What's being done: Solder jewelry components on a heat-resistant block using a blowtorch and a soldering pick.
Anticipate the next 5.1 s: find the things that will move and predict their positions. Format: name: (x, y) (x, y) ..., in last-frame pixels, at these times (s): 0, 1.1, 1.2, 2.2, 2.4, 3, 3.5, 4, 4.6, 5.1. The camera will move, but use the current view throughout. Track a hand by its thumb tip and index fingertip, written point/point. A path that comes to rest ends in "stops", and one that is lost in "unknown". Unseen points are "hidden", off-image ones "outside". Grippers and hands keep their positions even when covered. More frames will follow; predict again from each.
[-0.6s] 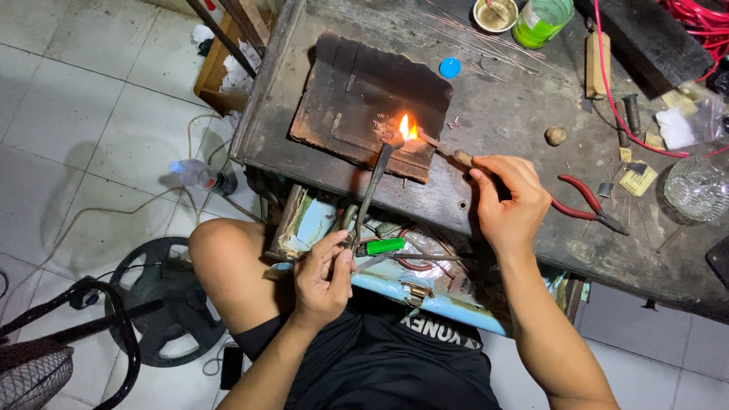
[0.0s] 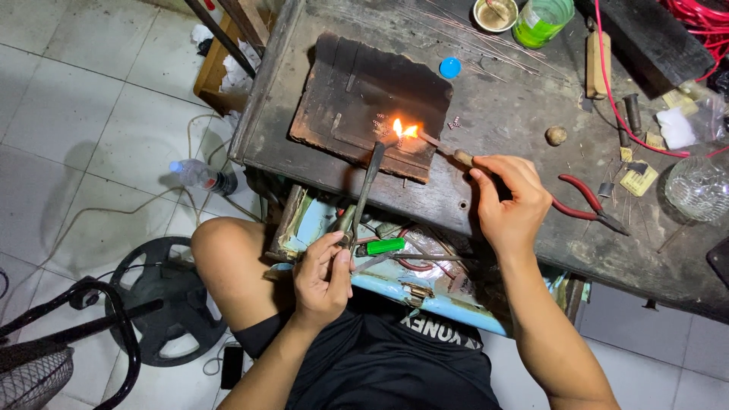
metal blowtorch: (361, 205) (337, 194) (338, 194) (341, 189) (342, 189) (342, 190) (342, 190) (345, 193) (361, 199) (362, 203)

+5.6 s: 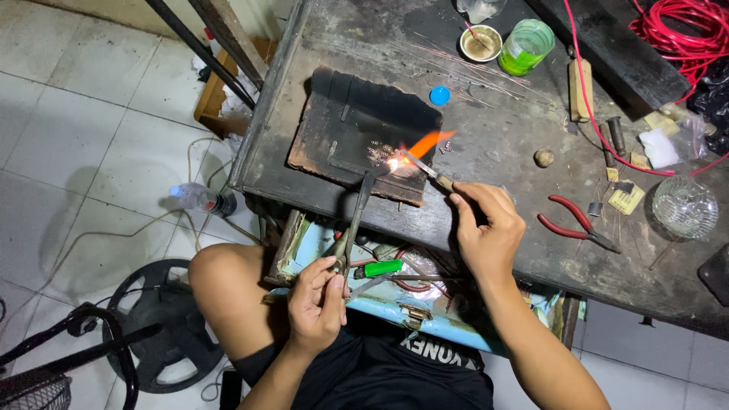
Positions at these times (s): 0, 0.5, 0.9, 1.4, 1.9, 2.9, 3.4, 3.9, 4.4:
metal blowtorch: (353, 225) (353, 226) (355, 225) (357, 225) (357, 225) (353, 225) (338, 221) (321, 218) (322, 217)
left hand: (338, 282)/(334, 259) (339, 282)/(335, 260) (340, 281)/(335, 258) (341, 280)/(338, 258) (341, 280)/(340, 257) (339, 280)/(337, 258) (332, 277)/(326, 256) (324, 275)/(314, 256) (325, 274)/(316, 255)

